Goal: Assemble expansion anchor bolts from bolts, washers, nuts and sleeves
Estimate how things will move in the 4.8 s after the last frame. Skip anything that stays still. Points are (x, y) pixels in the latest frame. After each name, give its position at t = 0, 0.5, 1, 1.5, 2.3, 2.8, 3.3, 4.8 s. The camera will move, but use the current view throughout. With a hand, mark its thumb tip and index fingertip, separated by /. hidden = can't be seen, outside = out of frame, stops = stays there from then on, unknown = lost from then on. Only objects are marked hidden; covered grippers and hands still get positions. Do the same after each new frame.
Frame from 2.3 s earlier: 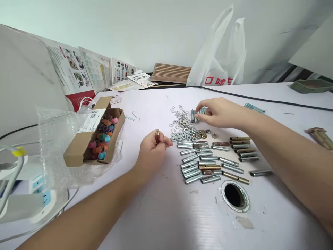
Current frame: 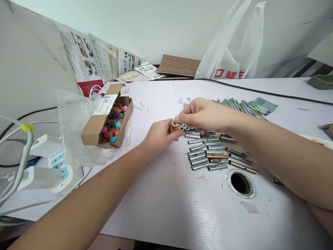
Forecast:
brass flat washer: (174, 124) (173, 123) (171, 127) (170, 128) (171, 128) (172, 127) (168, 128) (170, 123)
left hand: (185, 132)/(176, 134) (186, 133)/(177, 135) (185, 135)/(176, 137) (177, 139)/(178, 135) (171, 139)/(175, 137) (173, 139)/(174, 138) (172, 139)/(171, 138) (173, 134)/(172, 135)
right hand: (174, 122)/(185, 129) (172, 123)/(181, 132) (174, 119)/(188, 126) (180, 132)/(181, 128) (190, 118)/(192, 115) (180, 127)/(183, 123) (196, 101)/(199, 104) (198, 104)/(200, 108)

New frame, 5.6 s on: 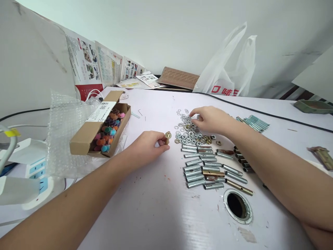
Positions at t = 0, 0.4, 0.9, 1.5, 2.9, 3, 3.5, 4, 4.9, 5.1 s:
brass flat washer: (168, 135) (170, 136) (170, 136) (170, 135) (170, 135) (170, 135) (168, 136) (169, 134) (173, 132) (177, 131)
brass hex nut: hidden hidden (186, 121) (184, 120) (177, 125) (171, 130) (165, 133) (170, 132) (173, 130) (179, 129)
left hand: (169, 146)/(168, 147) (169, 145)/(167, 147) (169, 145)/(168, 147) (170, 146)/(169, 148) (170, 148)/(168, 149) (170, 148)/(167, 150) (170, 148)/(164, 152) (171, 147)/(161, 153) (170, 148)/(163, 153) (167, 143)/(162, 149)
right hand: (193, 121)/(192, 119) (190, 123)/(187, 122) (185, 122)/(187, 124) (179, 119)/(194, 128) (176, 130)/(179, 130) (173, 134)/(173, 133) (171, 137)/(163, 137) (167, 142)/(162, 127) (177, 134)/(174, 132) (182, 132)/(180, 131)

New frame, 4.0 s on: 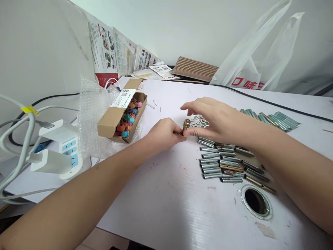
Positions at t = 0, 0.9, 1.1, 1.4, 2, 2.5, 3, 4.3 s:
brass anchor bolt with sleeve: (185, 129) (187, 129) (188, 126) (191, 116) (191, 114) (191, 114) (191, 117) (193, 118)
brass flat washer: (186, 125) (190, 123) (196, 122) (201, 115) (203, 114) (203, 114) (205, 120) (205, 116)
brass hex nut: (187, 122) (192, 120) (198, 120) (205, 114) (206, 114) (207, 114) (209, 120) (207, 116)
left hand: (188, 138)/(177, 142) (186, 139)/(178, 143) (184, 134)/(178, 139) (183, 119)/(177, 131) (181, 118)/(174, 131) (182, 116)/(174, 127) (178, 108)/(165, 129) (180, 109)/(169, 133)
right hand: (187, 131)/(182, 116) (197, 124)/(192, 122) (202, 123)/(199, 122) (208, 118)/(204, 116) (207, 119)/(204, 116) (208, 118)/(205, 115) (214, 124)/(207, 129) (206, 116)/(205, 124)

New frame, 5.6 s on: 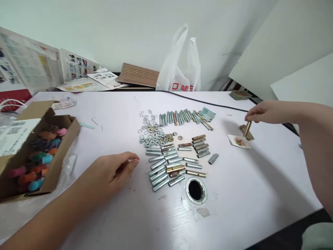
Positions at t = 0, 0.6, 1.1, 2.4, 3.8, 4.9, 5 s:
brass anchor bolt with sleeve: hidden (256, 134) hidden (252, 143) (252, 143) hidden hidden
brass threaded bolt: (207, 124) (207, 124) (207, 124) (186, 125) (133, 142) stops
brass flat washer: hidden hidden hidden hidden (140, 130) (132, 144) (132, 144)
left hand: (137, 165)/(137, 166) (141, 169)/(137, 172) (140, 167)/(138, 173) (150, 161)/(150, 146) (136, 149)/(139, 147) stops

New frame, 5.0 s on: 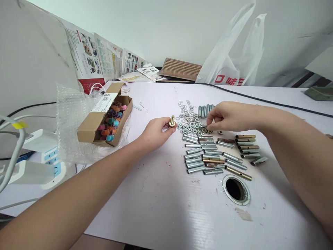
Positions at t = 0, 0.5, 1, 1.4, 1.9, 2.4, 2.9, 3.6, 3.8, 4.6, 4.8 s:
brass threaded bolt: (173, 122) (172, 121) (172, 121) (173, 122) (172, 116) (175, 124) (179, 137) (179, 121) (184, 130) stops
brass hex nut: hidden (206, 130) (200, 113) (208, 109) (213, 127) hidden hidden hidden hidden hidden hidden
brass expansion sleeve: (213, 160) (213, 160) (213, 160) (213, 160) (213, 160) (213, 160) (211, 161) (226, 147) (220, 129) (190, 119) (186, 124)
left hand: (176, 129)/(176, 129) (176, 129)/(176, 124) (175, 129)/(176, 127) (178, 126)/(179, 124) (179, 119)/(179, 116) (175, 106)/(176, 109) (178, 141)/(183, 135) (181, 120)/(180, 130) (182, 132)/(182, 137) stops
right hand: (209, 130)/(210, 128) (209, 132)/(216, 133) (202, 119)/(202, 117) (210, 115)/(210, 113) (214, 133)/(216, 131) (231, 106)/(244, 121) (220, 164)/(225, 165) (234, 145)/(254, 157) (225, 113)/(255, 132) (194, 110)/(219, 113) (186, 114)/(211, 119)

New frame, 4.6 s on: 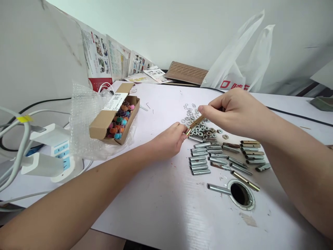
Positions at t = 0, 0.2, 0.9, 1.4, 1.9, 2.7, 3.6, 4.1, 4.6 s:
brass threaded bolt: (187, 132) (188, 132) (183, 131) (179, 130) (180, 128) (184, 129) (181, 130) stops
brass expansion sleeve: (199, 121) (195, 126) (182, 134) (178, 133) (178, 131) (183, 131) (180, 132) hidden hidden
silver expansion sleeve: (219, 189) (219, 189) (219, 189) (216, 170) (220, 169) stops
left hand: (186, 134)/(185, 137) (186, 135)/(186, 138) (181, 137)/(180, 140) (180, 138)/(180, 139) (187, 131)/(179, 139) (186, 136)/(181, 141) stops
right hand: (203, 113)/(228, 117) (194, 116)/(220, 122) (203, 175)/(222, 174) (223, 170)/(236, 172) unknown

